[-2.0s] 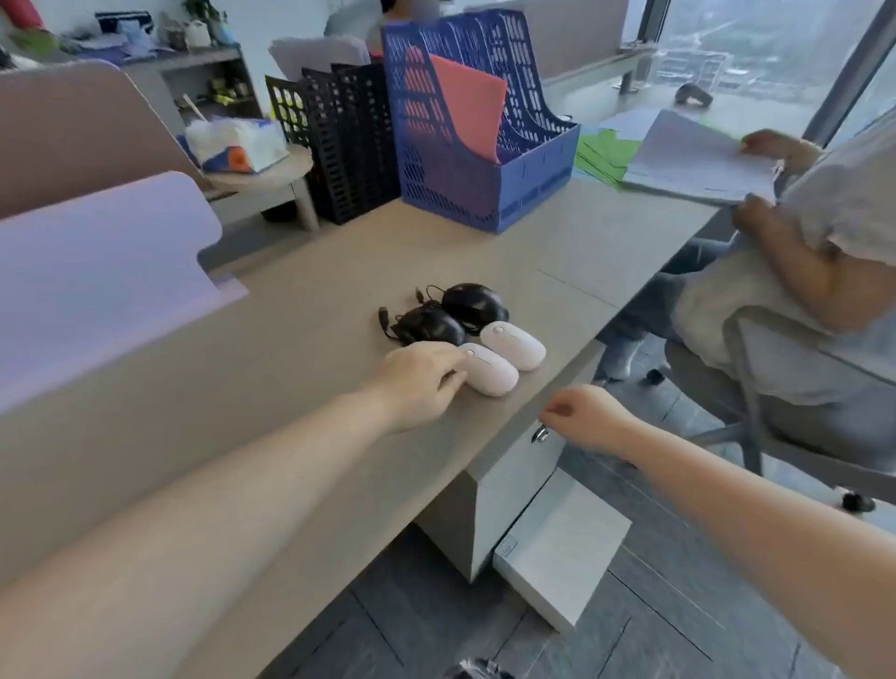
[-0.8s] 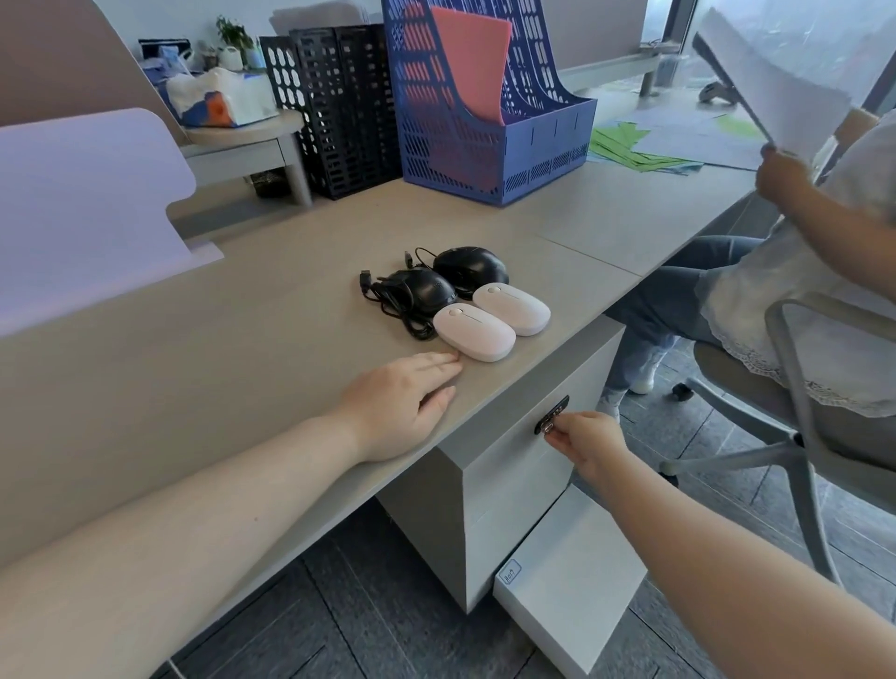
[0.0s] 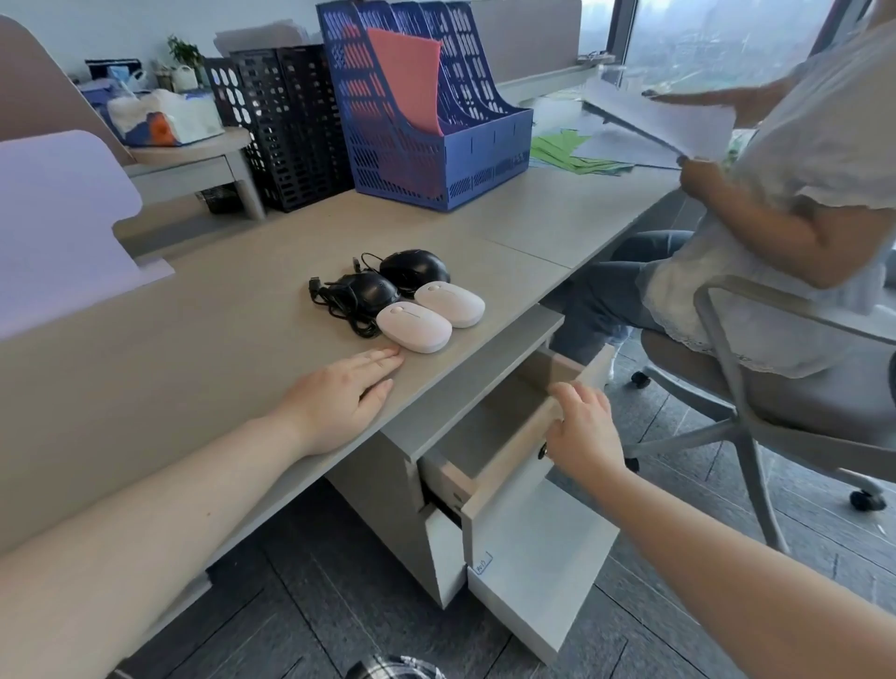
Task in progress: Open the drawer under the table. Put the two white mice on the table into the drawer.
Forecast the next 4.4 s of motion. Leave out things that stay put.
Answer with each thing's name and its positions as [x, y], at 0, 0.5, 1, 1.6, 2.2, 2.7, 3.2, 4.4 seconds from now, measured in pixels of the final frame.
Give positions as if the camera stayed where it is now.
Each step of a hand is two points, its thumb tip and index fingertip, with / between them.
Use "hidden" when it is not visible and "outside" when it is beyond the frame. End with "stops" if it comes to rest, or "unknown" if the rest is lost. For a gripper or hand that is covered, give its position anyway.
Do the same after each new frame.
light wooden drawer with lock: [521, 441] [532, 456] [570, 490] [576, 499] stops
white wireless mouse: [414, 326] [414, 326] [414, 326] [414, 326] [417, 321] [448, 323] [544, 426] [504, 447]
white wireless mouse: [449, 304] [449, 304] [449, 304] [449, 304] [444, 294] [489, 294] [587, 389] [512, 420]
left hand: [387, 382]/[403, 353] [386, 379]/[402, 352] [384, 378]/[401, 351] [415, 354]/[390, 325] [458, 341]/[392, 307] [495, 348]/[418, 291] [590, 449]/[511, 397] [534, 464]/[466, 407]
right hand: [567, 424]/[553, 395] [579, 444]/[571, 461] [650, 473]/[679, 491] [522, 336]/[509, 333] [434, 305]/[448, 269] [483, 315]/[502, 268] [585, 406]/[591, 365] [517, 422]/[523, 405]

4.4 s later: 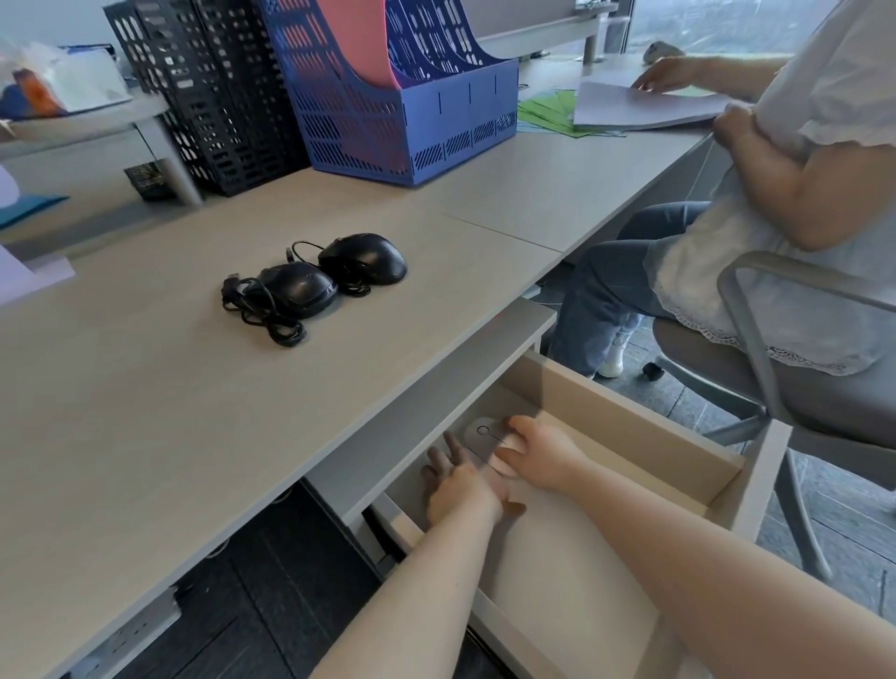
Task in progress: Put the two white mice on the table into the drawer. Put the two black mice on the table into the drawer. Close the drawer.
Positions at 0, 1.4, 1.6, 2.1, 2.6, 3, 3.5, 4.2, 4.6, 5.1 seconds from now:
light wooden drawer with lock: [574, 539] [574, 539] [574, 539] [574, 539] [574, 539] [574, 539] [574, 539] [574, 539] [574, 539] [607, 555]
white wireless mouse: [483, 480] [466, 486] stops
black wired mouse: [295, 290] [299, 289] [303, 286] [308, 291] [334, 310] [479, 409] [608, 577] [536, 552] [541, 554] [558, 596]
black wired mouse: [363, 260] [353, 260] [349, 255] [358, 263] [405, 282] [532, 342] [615, 492] [577, 499] [582, 503] [596, 517]
left hand: [520, 500]/[437, 429] [359, 300]/[265, 265] [353, 296]/[279, 257] [332, 316]/[304, 268] [348, 344]/[334, 285] [459, 429]/[482, 348] [573, 592]/[583, 539] [560, 566]/[551, 532] [553, 570]/[552, 525] [485, 380]/[470, 329]
right hand: [500, 447]/[509, 422] [346, 276]/[369, 235] [339, 274]/[361, 223] [351, 281]/[377, 256] [404, 295]/[436, 288] [535, 361]/[554, 352] [613, 508]/[644, 494] [583, 528]/[596, 478] [583, 509]/[597, 478] [742, 471]/[782, 440]

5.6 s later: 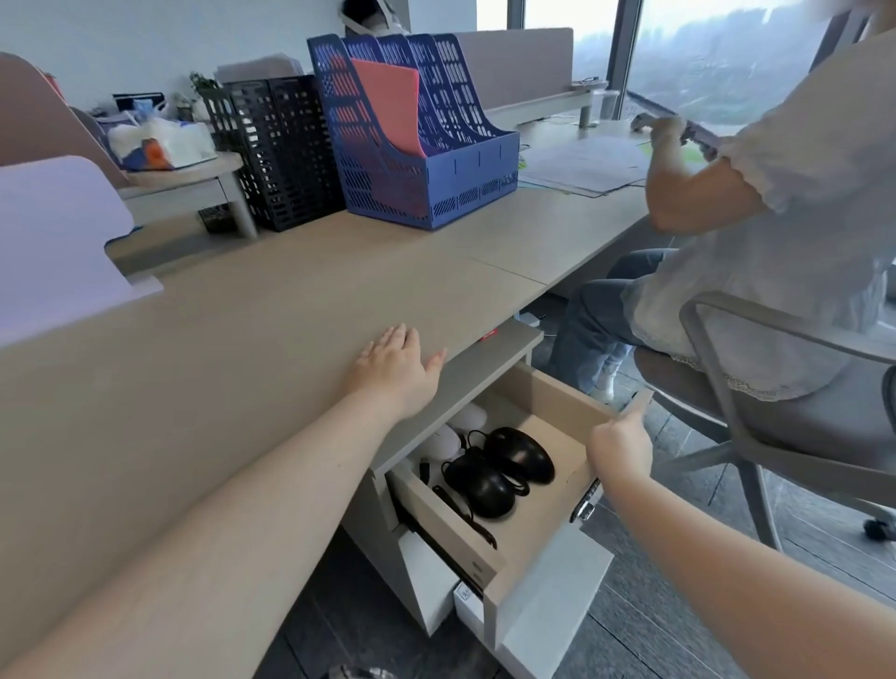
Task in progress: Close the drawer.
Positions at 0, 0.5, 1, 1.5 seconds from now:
light wooden drawer with lock: [525, 497] [481, 453] [458, 440] [461, 431]
left hand: [440, 349]/[408, 323] [431, 338]/[418, 313] [423, 333]/[422, 312] [423, 334]/[422, 313]
right hand: [613, 438]/[653, 399] [522, 425]/[509, 427] [485, 435]/[476, 418] [492, 429]/[482, 396]

